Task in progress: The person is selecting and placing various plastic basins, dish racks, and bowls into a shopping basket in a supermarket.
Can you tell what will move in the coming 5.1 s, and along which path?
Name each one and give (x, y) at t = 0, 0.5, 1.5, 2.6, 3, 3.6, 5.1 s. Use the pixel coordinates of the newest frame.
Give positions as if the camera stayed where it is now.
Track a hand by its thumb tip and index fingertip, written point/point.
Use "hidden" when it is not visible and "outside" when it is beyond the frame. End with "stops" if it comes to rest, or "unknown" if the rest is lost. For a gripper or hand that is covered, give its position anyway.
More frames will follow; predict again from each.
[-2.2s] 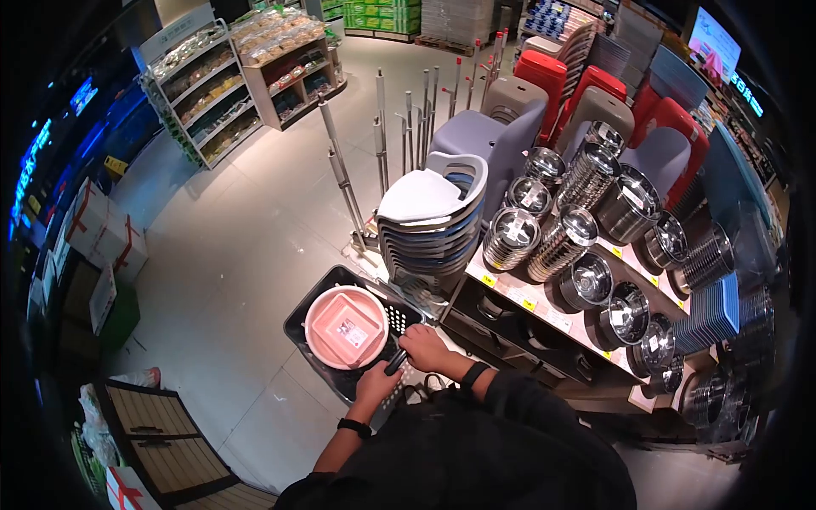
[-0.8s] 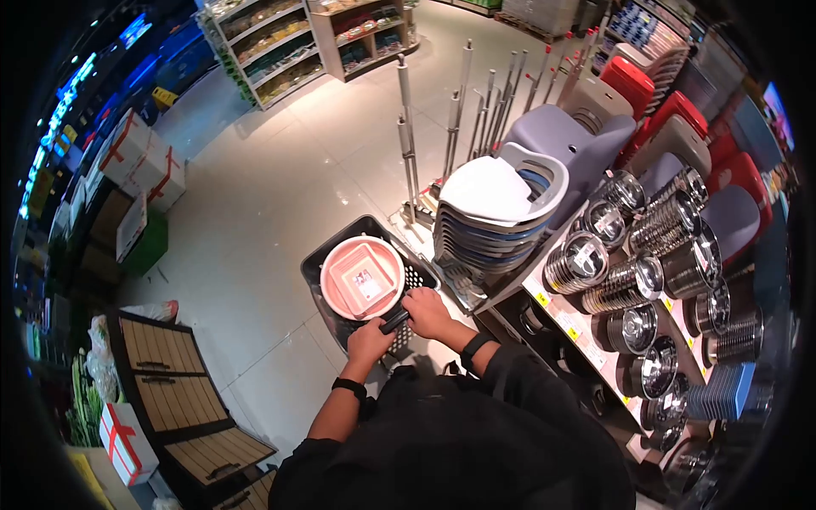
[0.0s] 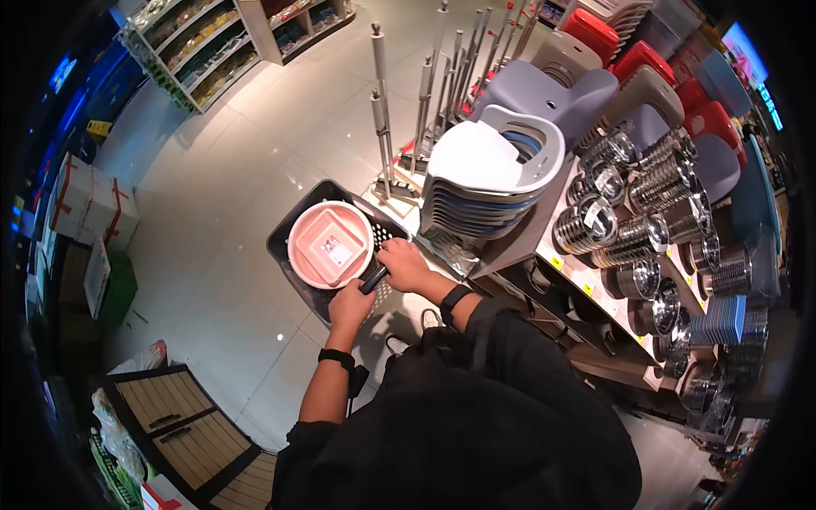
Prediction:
black wheeled shopping basket with pink basins: (335, 250) (332, 241) (311, 201) (306, 168) (309, 153) (313, 129) (329, 99)
left hand: (375, 289)/(362, 284) (363, 287)/(351, 284) (316, 242)/(307, 237) (287, 193)/(283, 188) (283, 174)/(279, 171) (282, 139)/(281, 135) (298, 96)/(298, 95)
right hand: (391, 270)/(382, 260) (380, 269)/(377, 257) (333, 230)/(332, 219) (306, 184)/(307, 175) (299, 167)/(302, 159) (296, 136)/(300, 126) (312, 94)/(318, 84)

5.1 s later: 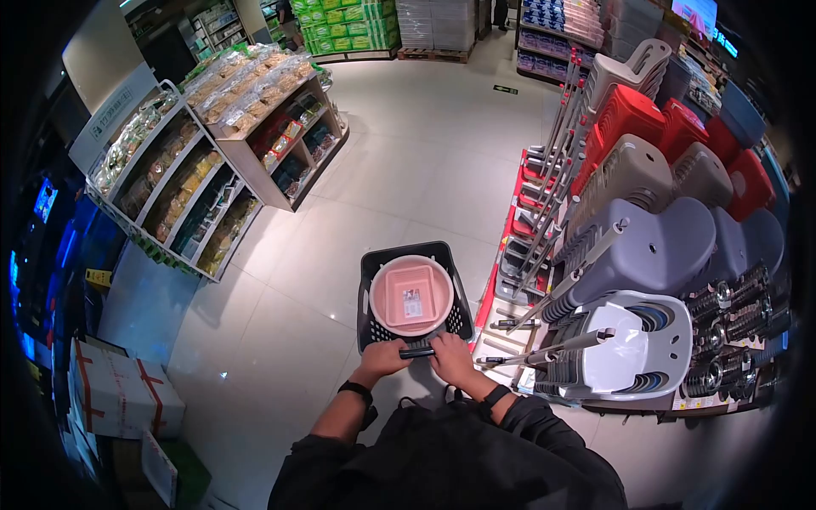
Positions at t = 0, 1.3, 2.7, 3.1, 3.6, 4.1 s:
black wheeled shopping basket with pink basins: (413, 297) (421, 255) (439, 229) stops
left hand: (409, 356)/(402, 347) (400, 291)/(397, 281) (531, 304)/(555, 288) (589, 360)/(595, 346) (590, 359)/(583, 345) (563, 337)/(573, 318)
right hand: (432, 355)/(433, 339) (420, 292)/(425, 277) (524, 355)/(547, 376) (548, 347)/(562, 357) (549, 344)/(553, 358) (541, 349)/(552, 361)

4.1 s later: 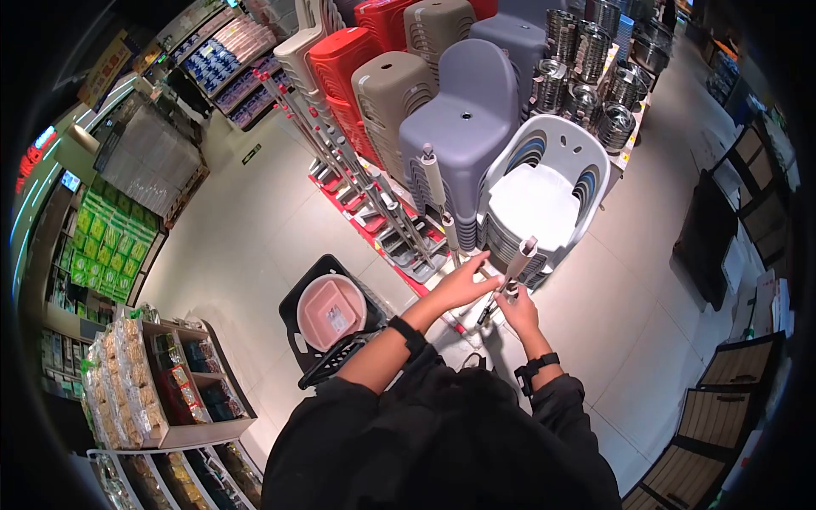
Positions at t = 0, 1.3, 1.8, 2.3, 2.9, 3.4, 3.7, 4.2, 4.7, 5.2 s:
black wheeled shopping basket with pink basins: (331, 314) (324, 301) (319, 285) (316, 283) (304, 276) (298, 273) stops
left hand: (499, 278)/(486, 251) (317, 347)/(315, 342) (303, 327)/(302, 321) (306, 321)/(303, 317) (295, 294)/(292, 296) (302, 258)/(301, 235) (396, 196)/(401, 172) (464, 193)/(458, 204) (445, 201)/(443, 187) (391, 173)/(380, 160)
right hand: (496, 292)/(514, 282) (343, 325)/(340, 317) (328, 302)/(325, 294) (326, 290)/(322, 281) (311, 272)/(309, 259) (374, 257)/(392, 246) (438, 240)/(471, 233) (445, 223)/(460, 224) (442, 225)/(460, 227) (395, 233)/(418, 228)

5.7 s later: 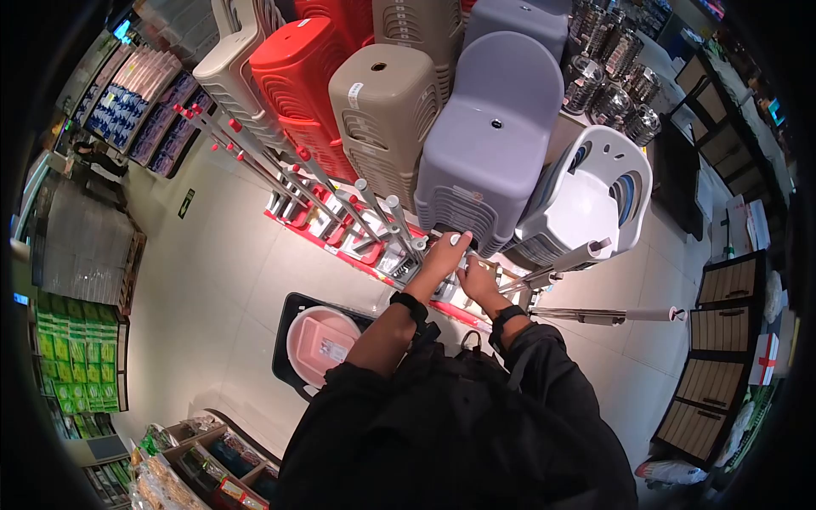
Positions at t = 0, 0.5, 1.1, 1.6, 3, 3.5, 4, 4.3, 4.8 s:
black wheeled shopping basket with pink basins: (325, 344) (325, 344) (330, 351) (313, 343) (261, 303) stops
left hand: (468, 231)/(456, 235) (375, 340)/(352, 327) (371, 409)/(360, 402) (341, 401)/(334, 395) (258, 349)/(254, 347) (261, 335)/(254, 324) (425, 260)/(418, 231) (469, 250)/(459, 228) (470, 245)/(461, 240)
right hand: (456, 268)/(469, 255) (439, 315)/(442, 291) (379, 376)/(366, 371) (353, 372)/(342, 366) (270, 330)/(259, 311) (366, 323)/(380, 302) (454, 272)/(477, 255) (454, 262)/(470, 254) (453, 262)/(467, 260)

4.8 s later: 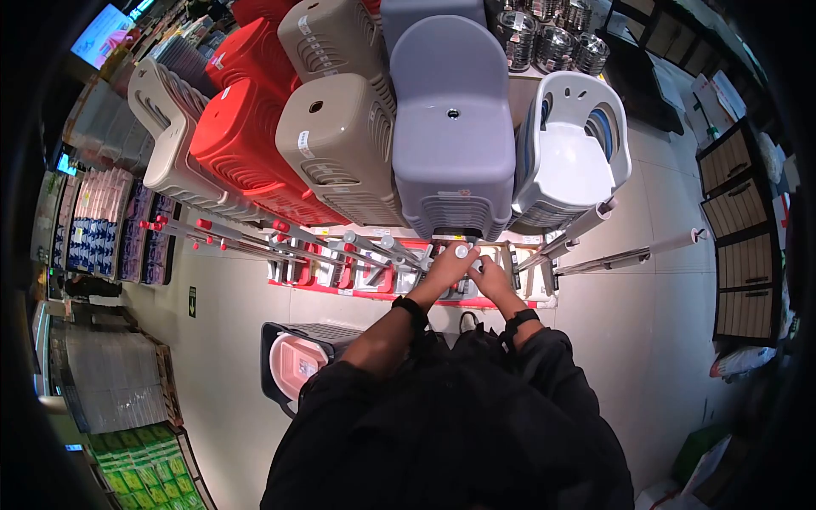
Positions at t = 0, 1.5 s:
left hand: (477, 246)/(466, 243) (398, 258)/(393, 249)
right hand: (467, 267)/(479, 258) (428, 277)/(441, 268)

